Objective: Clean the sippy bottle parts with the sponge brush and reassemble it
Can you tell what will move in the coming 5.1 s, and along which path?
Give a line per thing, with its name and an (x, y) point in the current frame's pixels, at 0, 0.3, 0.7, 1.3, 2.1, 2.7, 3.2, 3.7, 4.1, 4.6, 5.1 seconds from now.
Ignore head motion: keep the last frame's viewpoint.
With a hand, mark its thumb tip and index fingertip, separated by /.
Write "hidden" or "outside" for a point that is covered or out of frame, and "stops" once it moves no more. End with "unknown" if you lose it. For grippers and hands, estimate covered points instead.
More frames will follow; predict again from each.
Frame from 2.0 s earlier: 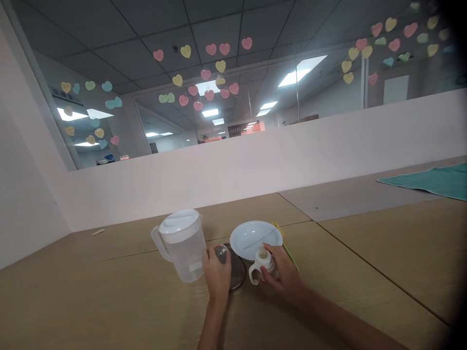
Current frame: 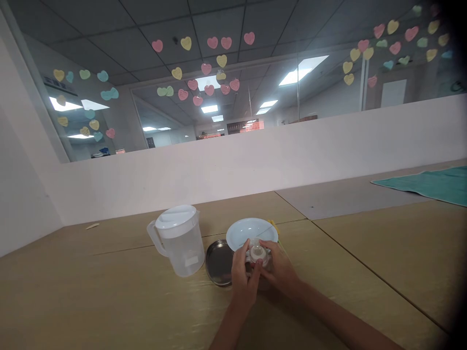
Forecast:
clear sippy bottle with white handles: (258, 265) (258, 265) (258, 265) (258, 266) (259, 270) stops
clear dome bottle cap: (257, 251) (257, 251) (258, 250) (258, 250) (258, 251) (260, 250) (281, 228) (267, 236) (262, 243) (255, 241) (247, 238)
left hand: (258, 261)/(250, 241) (258, 260)/(250, 240) (258, 259)/(249, 241) (257, 259)/(252, 244) (262, 269)/(255, 246) (265, 270)/(256, 246) (269, 272)/(257, 247) (267, 270)/(255, 248) (266, 270)/(255, 247) (261, 269)/(252, 247) (266, 271)/(251, 246)
right hand: (258, 262)/(259, 244) (258, 261)/(259, 243) (257, 261)/(259, 243) (257, 261)/(260, 242) (262, 260)/(261, 243) (262, 255)/(261, 240) (278, 240)/(285, 223) (270, 241)/(273, 227) (269, 242)/(264, 243) (258, 262)/(257, 250) (269, 246)/(262, 244)

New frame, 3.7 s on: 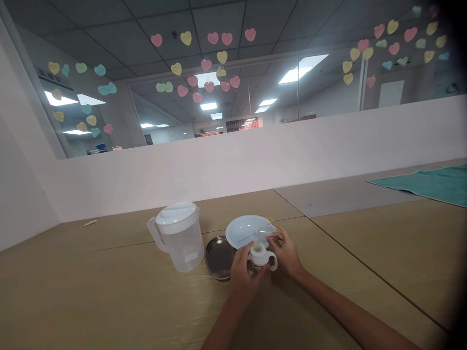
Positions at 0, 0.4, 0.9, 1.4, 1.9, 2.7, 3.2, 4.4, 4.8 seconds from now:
clear dome bottle cap: (266, 232) (261, 239) (254, 236) (248, 233) stops
white screw collar ring: (258, 252) (258, 251) (257, 250) (258, 249) (259, 250) (267, 238) (265, 239) (271, 233) (265, 237)
silicone nipple with weighted straw: (257, 246) (257, 245) (256, 244) (258, 244) (259, 244) (269, 236) (266, 239) (271, 234) (269, 237)
right hand: (269, 237)/(272, 224) (268, 238)/(263, 239) (257, 256)/(256, 245) (268, 241)/(261, 239) (273, 242)/(267, 231) (266, 242)/(266, 232) (263, 246)/(267, 231) (268, 237)/(273, 226) (263, 239)/(266, 234)

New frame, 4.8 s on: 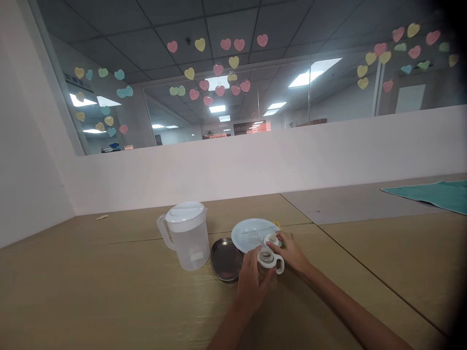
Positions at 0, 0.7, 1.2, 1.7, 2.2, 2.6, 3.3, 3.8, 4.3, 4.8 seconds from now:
white screw collar ring: (271, 241) (275, 233) (277, 239) (263, 236) (245, 241) (251, 244) stops
silicone nipple with weighted straw: (275, 241) (283, 237) (283, 238) (286, 229) (273, 240) (266, 242) stops
translucent pitcher with white lid: (188, 235) (188, 235) (188, 235) (188, 235) (188, 235) (188, 235) (189, 235) (195, 229) (209, 230) (214, 232)
left hand: (271, 269)/(262, 247) (269, 250)/(263, 228) (280, 248)/(276, 228) (266, 242)/(261, 226) (247, 240)/(243, 235) (244, 241)/(240, 235) (207, 235)/(172, 239) (210, 238)/(181, 234) (214, 245)/(212, 230) (215, 247)/(221, 231)
right hand: (269, 243)/(272, 238) (276, 239)/(277, 229) (282, 236)/(275, 232) (290, 225)/(281, 231) (275, 238)/(275, 234) (274, 240)/(272, 243) (285, 235)/(279, 233) (276, 246)/(275, 258) (277, 249)/(281, 264) (277, 250)/(283, 265)

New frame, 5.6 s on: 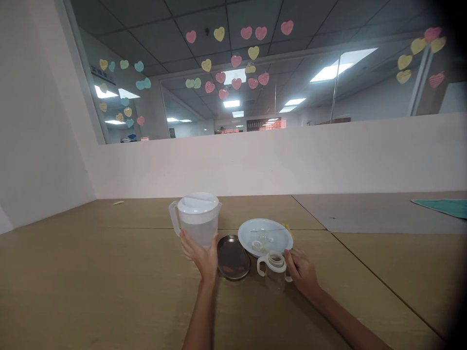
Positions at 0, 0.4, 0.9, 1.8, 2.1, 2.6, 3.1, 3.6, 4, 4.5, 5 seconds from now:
silicone nipple with weighted straw: (270, 243) (270, 243) (270, 243) (270, 243) (270, 243) (270, 243) (270, 243) (266, 245) (263, 246) (259, 248) (254, 243)
translucent pitcher with white lid: (198, 225) (211, 221) (216, 220) (232, 227) (215, 220) (197, 225) (195, 226) stops
yellow sponge brush with green handle: (289, 229) (289, 229) (289, 229) (289, 229) (289, 229) (289, 229) (289, 229) (300, 241) (300, 242) (299, 243) (314, 236)
left hand: (215, 233)/(184, 229) (225, 234)/(192, 227) (224, 237)/(196, 229) (228, 243)/(223, 234) (223, 236)/(200, 224) (214, 234)/(181, 232) (216, 233)/(189, 229) (264, 241)/(263, 247) (262, 244)/(261, 249) (263, 246)/(262, 247) (253, 245)/(257, 238)
right hand: (286, 253)/(289, 269) (286, 253)/(289, 269) (285, 252)/(288, 267) (286, 251)/(288, 266) (286, 252)/(289, 267) (285, 251)/(288, 267) (305, 238)/(297, 241) (292, 254)/(294, 251) (295, 254)/(294, 249) (295, 254)/(293, 249) (309, 236)/(309, 236)

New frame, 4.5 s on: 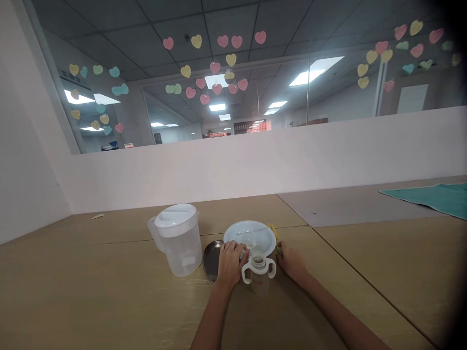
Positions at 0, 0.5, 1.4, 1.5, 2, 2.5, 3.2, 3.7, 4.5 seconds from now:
silicone nipple with weighted straw: (243, 253) (238, 249) (232, 242) (231, 242) (228, 243) (227, 241) (219, 239) (210, 234) (217, 247)
yellow sponge brush with green handle: (278, 244) (289, 236) (254, 235) (250, 240) (256, 236) (257, 233) (252, 249) (263, 232) (265, 235)
left hand: (247, 250)/(247, 251) (237, 250)/(241, 243) (237, 242)/(221, 232) (237, 242)/(221, 232) (237, 240)/(221, 229) (234, 238)/(223, 231) (223, 235)/(212, 231) (212, 234)/(203, 231) (220, 247)/(218, 239)
right hand: (279, 255)/(278, 250) (291, 235)/(291, 235) (275, 252)/(265, 242) (272, 253)/(263, 246) (275, 247)/(268, 241) (275, 247)/(268, 240) (273, 251)/(265, 252) (281, 242)/(275, 238) (277, 240)/(279, 242)

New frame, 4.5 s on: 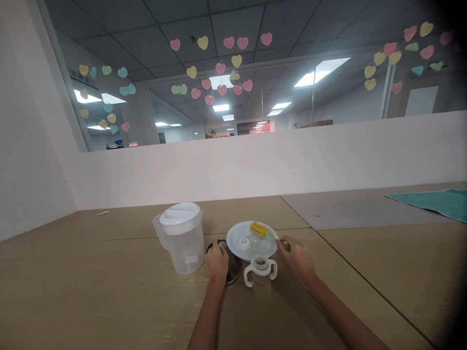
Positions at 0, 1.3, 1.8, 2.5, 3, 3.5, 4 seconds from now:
clear dome bottle cap: (255, 242) (233, 243) (233, 244) (215, 242) (219, 249) stops
silicone nipple with weighted straw: (220, 246) (213, 253) stops
yellow sponge brush with green handle: (269, 235) (261, 243) (255, 248) (263, 235) (265, 234) (268, 229) (270, 227)
left hand: (223, 246)/(221, 238) (233, 244)/(229, 234) (233, 240)/(235, 235) (223, 247)/(223, 235) (222, 255)/(215, 239) (246, 244)/(250, 237) (254, 244)/(255, 242)
right hand: (280, 241)/(282, 243) (282, 240)/(286, 253) (271, 257)/(273, 255) (276, 245)/(282, 249) (276, 244)/(281, 244) (281, 241)/(286, 242) (284, 236)/(286, 241)

